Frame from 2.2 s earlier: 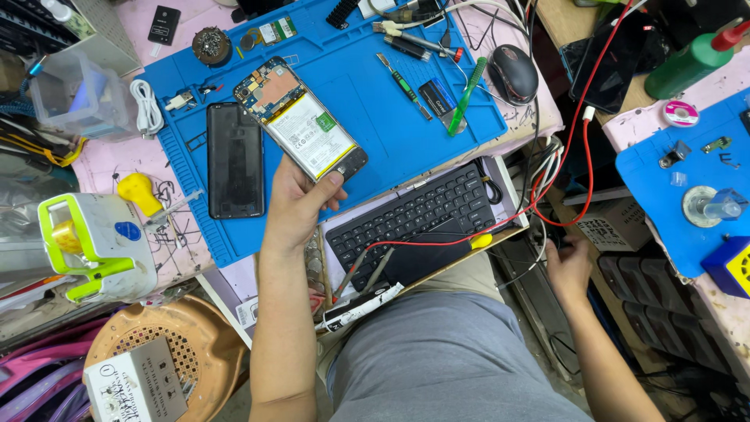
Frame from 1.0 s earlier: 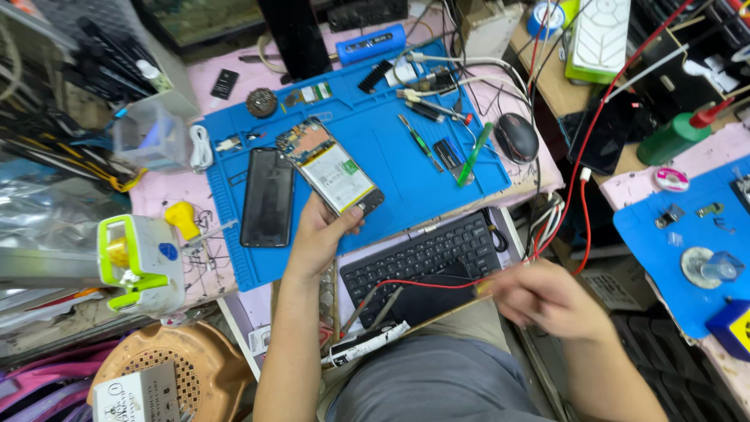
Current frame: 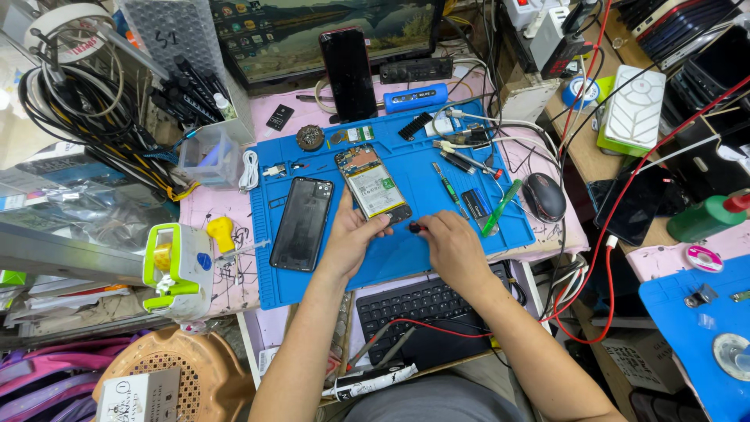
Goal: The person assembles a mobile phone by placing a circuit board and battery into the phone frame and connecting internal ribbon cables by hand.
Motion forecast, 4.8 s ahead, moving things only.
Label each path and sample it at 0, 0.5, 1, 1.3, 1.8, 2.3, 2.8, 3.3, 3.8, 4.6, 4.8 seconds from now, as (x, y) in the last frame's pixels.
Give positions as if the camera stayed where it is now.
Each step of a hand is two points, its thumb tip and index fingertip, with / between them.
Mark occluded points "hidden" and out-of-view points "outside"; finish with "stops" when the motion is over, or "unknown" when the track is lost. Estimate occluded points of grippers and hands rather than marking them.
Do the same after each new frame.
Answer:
opened phone with exposed battery: (373, 185) (379, 190) (378, 188) (380, 189) (384, 188) (387, 187) (394, 195) (416, 187) (396, 206) (394, 209) (394, 213)
black charging cable: (469, 281) (464, 291) stops
left hand: (386, 218)/(364, 177) (389, 222)/(365, 174) (392, 224)/(366, 174) (393, 225)/(364, 175) (396, 226)/(366, 174) (399, 228)/(376, 177) (402, 235)/(385, 179) (411, 257)/(386, 212) (367, 237)/(360, 211) (382, 221)/(374, 200) (384, 222)/(376, 203)
right hand: (420, 236)/(419, 224) (409, 240)/(409, 232) (413, 238)/(413, 231) (414, 240)/(415, 234) (417, 237)/(420, 235) (418, 241)/(422, 239) (420, 205)/(421, 191) (431, 193)/(427, 189) (408, 209)/(407, 201) (403, 220)/(419, 204) (406, 220)/(421, 205)

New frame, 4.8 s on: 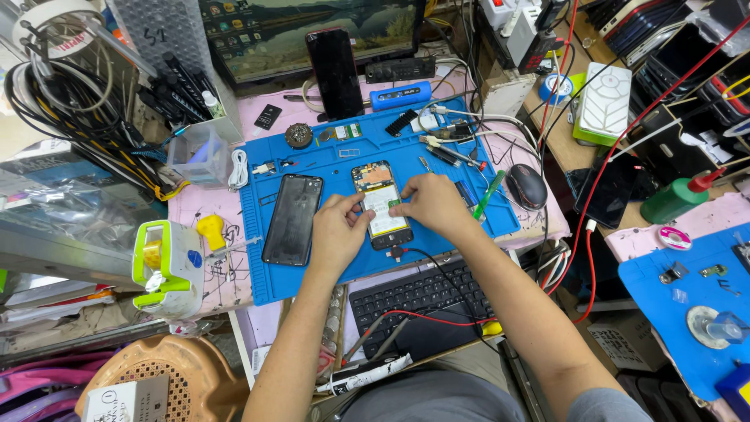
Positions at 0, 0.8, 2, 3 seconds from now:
left hand: (372, 214)/(363, 195) (359, 230)/(359, 215) (372, 236)/(373, 213) (413, 253)/(407, 225)
right hand: (393, 212)/(408, 197) (408, 198)/(407, 194) stops

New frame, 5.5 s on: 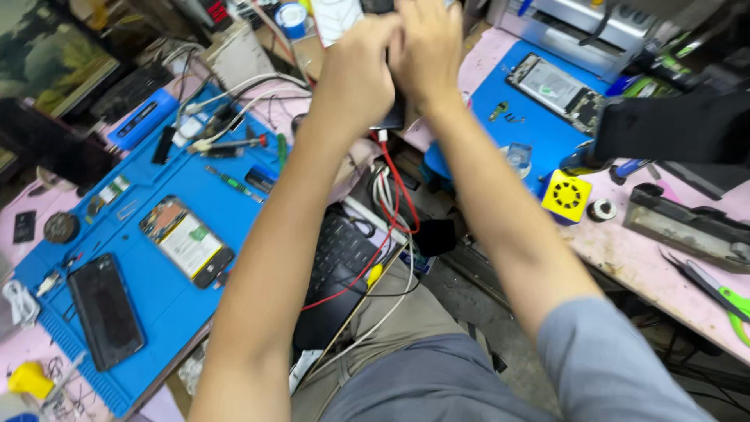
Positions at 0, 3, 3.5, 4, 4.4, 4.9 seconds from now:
folded tan banknote: hidden hidden hidden hidden (131, 359) (148, 371)
red banknote: hidden (212, 390) (212, 390) (212, 390) (198, 398) (178, 410)
right hand: (398, 34)/(401, 15) (395, 289)/(392, 289) (397, 287)/(394, 287) (392, 291)/(389, 291) (265, 317)/(250, 300) (185, 348)/(163, 354)

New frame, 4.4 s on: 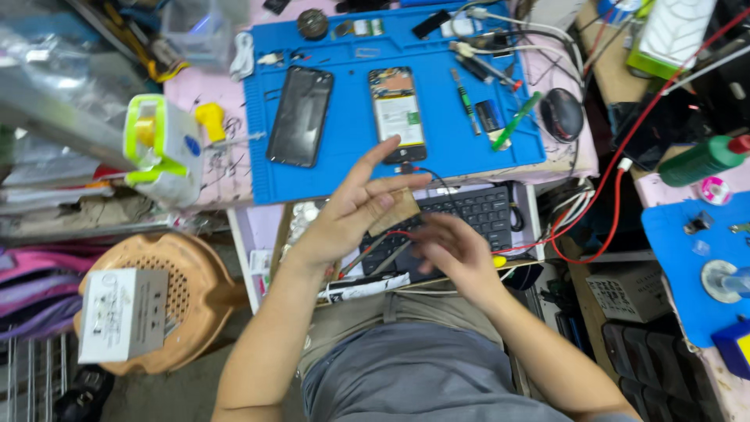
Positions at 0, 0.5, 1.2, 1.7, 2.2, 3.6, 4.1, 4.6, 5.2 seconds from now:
folded tan banknote: (395, 211) (347, 217) (351, 238) stops
left hand: (390, 196)/(398, 141) (284, 240)/(290, 229) (321, 223)/(320, 204) (337, 226)/(335, 212) (335, 219)/(332, 209) (312, 267)/(311, 253) (311, 267)/(312, 253) (304, 263)/(306, 250) (395, 115)/(401, 95)
right hand: (432, 255)/(428, 232) (362, 225)/(351, 216) (361, 228)/(350, 222) (347, 211)/(345, 201) (361, 212)/(361, 209) unknown

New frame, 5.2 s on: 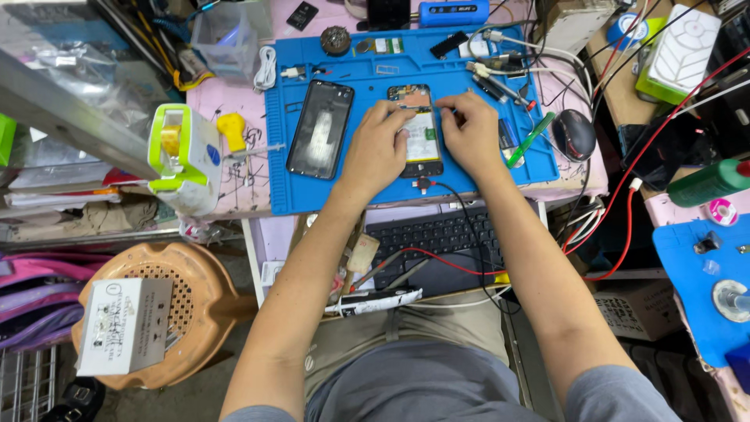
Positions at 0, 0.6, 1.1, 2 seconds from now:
right hand: (446, 110)/(440, 103) (450, 115)/(436, 106) (448, 120)/(433, 112) (461, 169)/(445, 164)

